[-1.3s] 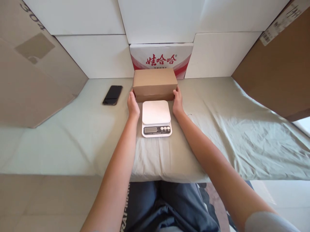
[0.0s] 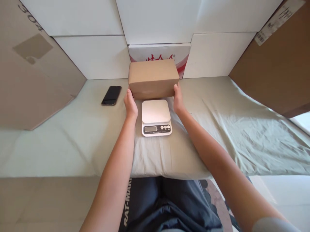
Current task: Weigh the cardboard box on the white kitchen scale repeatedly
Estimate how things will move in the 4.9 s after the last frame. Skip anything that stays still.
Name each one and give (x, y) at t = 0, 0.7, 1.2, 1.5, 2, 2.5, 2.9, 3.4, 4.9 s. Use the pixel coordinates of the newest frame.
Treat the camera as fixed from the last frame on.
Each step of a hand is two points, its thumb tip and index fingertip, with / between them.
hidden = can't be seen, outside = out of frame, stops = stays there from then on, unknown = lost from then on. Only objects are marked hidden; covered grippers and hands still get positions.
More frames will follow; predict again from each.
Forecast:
small brown cardboard box: (154, 79) (156, 95) (158, 97) (158, 98) (157, 97) (158, 97) (158, 97) (158, 98) (155, 84)
left hand: (128, 87)/(136, 85) (124, 115)/(130, 105) (126, 113)/(132, 105) (126, 112)/(134, 105) (126, 112)/(133, 105) (122, 113)/(127, 103) (122, 113)/(127, 103) (122, 114)/(131, 102) (124, 85)/(136, 84)
right hand: (175, 82)/(171, 76) (186, 109)/(180, 95) (184, 108)/(179, 98) (183, 109)/(180, 99) (183, 108)/(180, 98) (191, 106)/(186, 97) (190, 104)/(184, 98) (189, 107)/(185, 94) unknown

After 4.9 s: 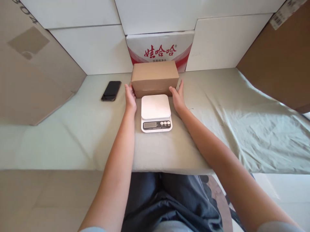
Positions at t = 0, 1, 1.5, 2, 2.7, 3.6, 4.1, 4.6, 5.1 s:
small brown cardboard box: (155, 79) (155, 79) (155, 79) (155, 79) (154, 79) (161, 91) (160, 94) stops
left hand: (122, 81)/(135, 79) (123, 82)/(133, 79) (123, 80)/(133, 79) (125, 85)/(134, 81) (123, 84)/(133, 82) (122, 115)/(131, 102) (123, 113)/(132, 102) (107, 114)/(113, 100) (118, 111)/(123, 100)

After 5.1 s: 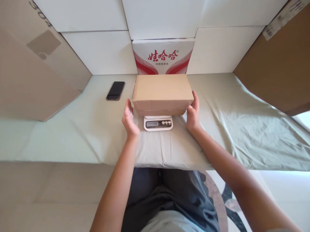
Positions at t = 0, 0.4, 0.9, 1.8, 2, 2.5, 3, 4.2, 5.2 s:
small brown cardboard box: (162, 95) (162, 95) (162, 95) (159, 70) (159, 68) (156, 80) (157, 81) (151, 68) (160, 94)
left hand: (124, 109)/(128, 99) (123, 109)/(128, 98) (126, 110)/(131, 99) (122, 90)/(133, 79) (125, 82)/(135, 75) (130, 87)/(137, 82) (126, 85)/(133, 82) (118, 86)/(127, 78) (131, 107)/(138, 101)
right hand: (188, 107)/(193, 91) (188, 107)/(192, 90) (187, 107)/(187, 92) (187, 86)/(184, 70) (177, 82)/(179, 68) (171, 88)/(172, 79) unknown

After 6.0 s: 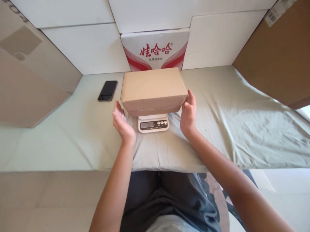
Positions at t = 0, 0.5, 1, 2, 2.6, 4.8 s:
small brown cardboard box: (154, 92) (154, 92) (154, 92) (154, 92) (154, 92) (150, 74)
left hand: (112, 111)/(117, 101) (104, 110)/(116, 99) (104, 112)/(118, 97) (104, 113)/(119, 98) (103, 113)/(121, 98) (119, 79)/(131, 78)
right hand: (183, 103)/(187, 91) (186, 99)/(187, 91) (185, 99)/(183, 91) (185, 98)/(181, 94) (185, 98)/(182, 94) (170, 74)/(168, 67)

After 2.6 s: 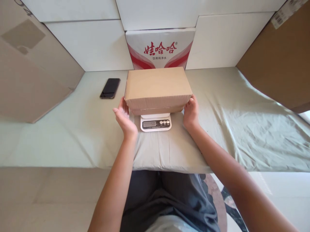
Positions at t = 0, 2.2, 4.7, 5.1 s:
small brown cardboard box: (157, 91) (154, 72) (152, 67) (159, 85)
left hand: (107, 110)/(124, 96) (123, 76)/(135, 76) unknown
right hand: (189, 98)/(185, 94) (175, 73)/(172, 66) (175, 76)/(172, 65) (184, 104)/(180, 87)

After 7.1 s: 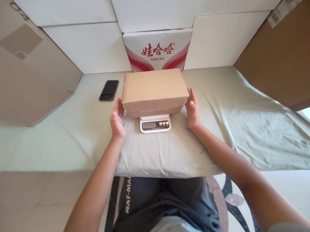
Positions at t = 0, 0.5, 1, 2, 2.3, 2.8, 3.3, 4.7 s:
small brown cardboard box: (155, 93) (155, 93) (155, 93) (154, 67) (153, 76) (152, 78) (152, 78) (153, 88)
left hand: (111, 111)/(121, 98) (111, 112)/(122, 99) (114, 114)/(125, 98) (113, 78)/(135, 74) (119, 82)/(137, 78) (117, 84)/(131, 77) (115, 84)/(131, 79) (109, 114)/(129, 97)
right hand: (189, 102)/(190, 88) (188, 101)/(186, 89) (189, 102)/(185, 89) (180, 80)/(176, 65) (173, 79)/(171, 73) (176, 80)/(174, 78) unknown

